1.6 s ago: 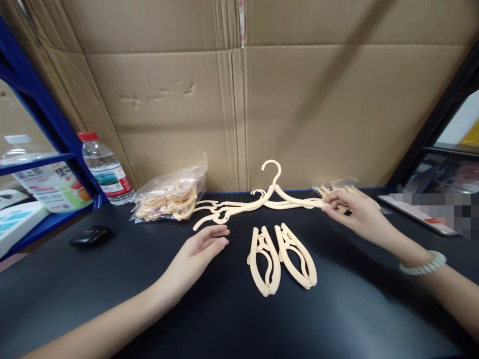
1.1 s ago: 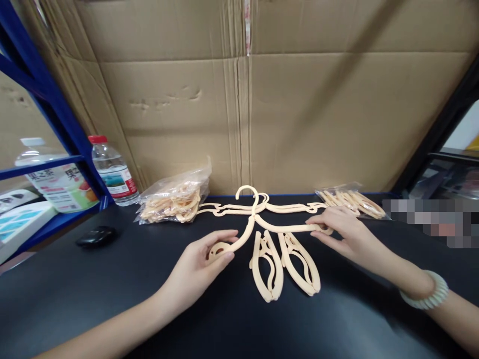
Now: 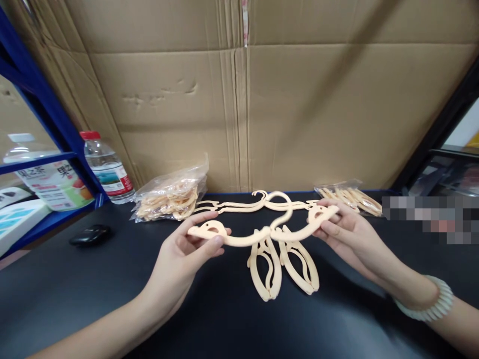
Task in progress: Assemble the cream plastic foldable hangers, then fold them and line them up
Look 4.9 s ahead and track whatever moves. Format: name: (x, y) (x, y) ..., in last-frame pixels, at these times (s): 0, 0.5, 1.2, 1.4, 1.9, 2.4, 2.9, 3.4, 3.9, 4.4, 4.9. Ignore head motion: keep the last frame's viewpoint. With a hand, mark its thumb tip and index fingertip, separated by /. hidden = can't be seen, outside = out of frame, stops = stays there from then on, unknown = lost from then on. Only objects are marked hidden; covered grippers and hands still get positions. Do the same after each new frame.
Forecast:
cream plastic foldable hanger: (268, 231) (264, 266) (266, 283) (296, 243) (317, 249) stops
cream plastic foldable hanger: (263, 203) (263, 203) (263, 203) (263, 203) (263, 203) (263, 203) (263, 203) (268, 206) (275, 194) (266, 206) (262, 221)
left hand: (228, 234)/(218, 214) (251, 258)/(248, 247) (258, 271)/(257, 255) (245, 256)/(243, 231) (238, 246)/(233, 228) (239, 246)/(234, 230) (237, 244)/(234, 229) (235, 242)/(233, 230) (228, 230)/(222, 216) (237, 240)/(222, 207) (235, 244)/(227, 231)
right hand: (319, 223)/(318, 207) (290, 294)/(264, 266) (290, 311)/(266, 302) (310, 252)/(294, 250) (322, 239)/(343, 256) (377, 193)/(370, 188) (377, 193)/(369, 189) (306, 212)/(305, 216) (333, 201)/(327, 205) (323, 218)/(316, 220) (326, 221)/(315, 217)

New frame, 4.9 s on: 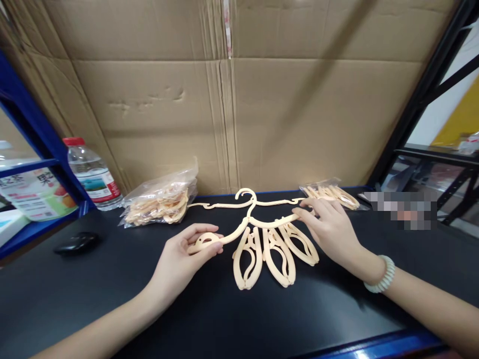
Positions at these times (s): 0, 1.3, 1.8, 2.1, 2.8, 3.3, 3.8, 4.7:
cream plastic foldable hanger: (249, 218) (251, 258) (245, 269) (212, 252) (215, 259) stops
cream plastic foldable hanger: (252, 201) (252, 201) (252, 201) (252, 201) (256, 205) (267, 186) (262, 178) (248, 209)
left hand: (224, 241)/(216, 230) (241, 263)/(238, 253) (237, 254)/(236, 236) (215, 237)/(213, 223) (216, 239)/(213, 226) (212, 234)/(210, 222) (205, 228)/(187, 196) (211, 232)/(214, 233)
right hand: (305, 216)/(296, 213) (275, 277)/(250, 260) (282, 284)/(268, 271) (297, 208)/(290, 212) (292, 211)/(287, 206) (305, 204)/(307, 204) (305, 213)/(306, 214) (312, 206)/(298, 203)

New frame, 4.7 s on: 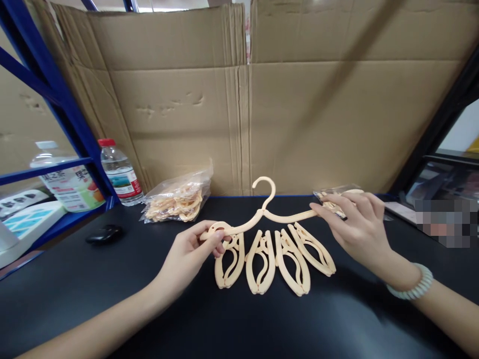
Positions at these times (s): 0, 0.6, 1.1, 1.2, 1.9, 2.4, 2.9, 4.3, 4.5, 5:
cream plastic foldable hanger: (260, 262) (260, 262) (260, 262) (260, 262) (260, 262) (260, 262) (260, 262) (260, 262) (259, 262) (258, 212)
cream plastic foldable hanger: (293, 263) (293, 263) (293, 263) (293, 263) (293, 263) (293, 263) (293, 263) (293, 263) (287, 257) (277, 212)
cream plastic foldable hanger: (314, 249) (314, 249) (314, 249) (314, 249) (314, 249) (314, 249) (314, 249) hidden (313, 244) (293, 208)
cream plastic foldable hanger: (230, 260) (230, 260) (230, 260) (230, 260) (230, 260) (230, 260) (230, 260) (230, 260) (231, 259) (239, 212)
cream plastic foldable hanger: (263, 211) (262, 208) (266, 209) (271, 227) (267, 259) (268, 268) (260, 269) (202, 261) (208, 251) (219, 211)
left hand: (227, 232)/(229, 233) (225, 230)/(228, 229) (228, 228)/(226, 232) (231, 230)/(227, 237) (256, 259)/(253, 248) (259, 262)/(258, 254) (252, 252)/(246, 244) (217, 250)/(215, 239) (231, 296)/(246, 259) (238, 222)/(244, 209)
right hand: (330, 212)/(315, 207) (313, 221)/(307, 204) (322, 209)/(316, 195) (320, 207)/(319, 204) (291, 274)/(265, 252) (292, 304)/(265, 280) (290, 302)/(285, 312) (304, 284)/(284, 253) (292, 331)/(268, 274) (271, 228)/(263, 209)

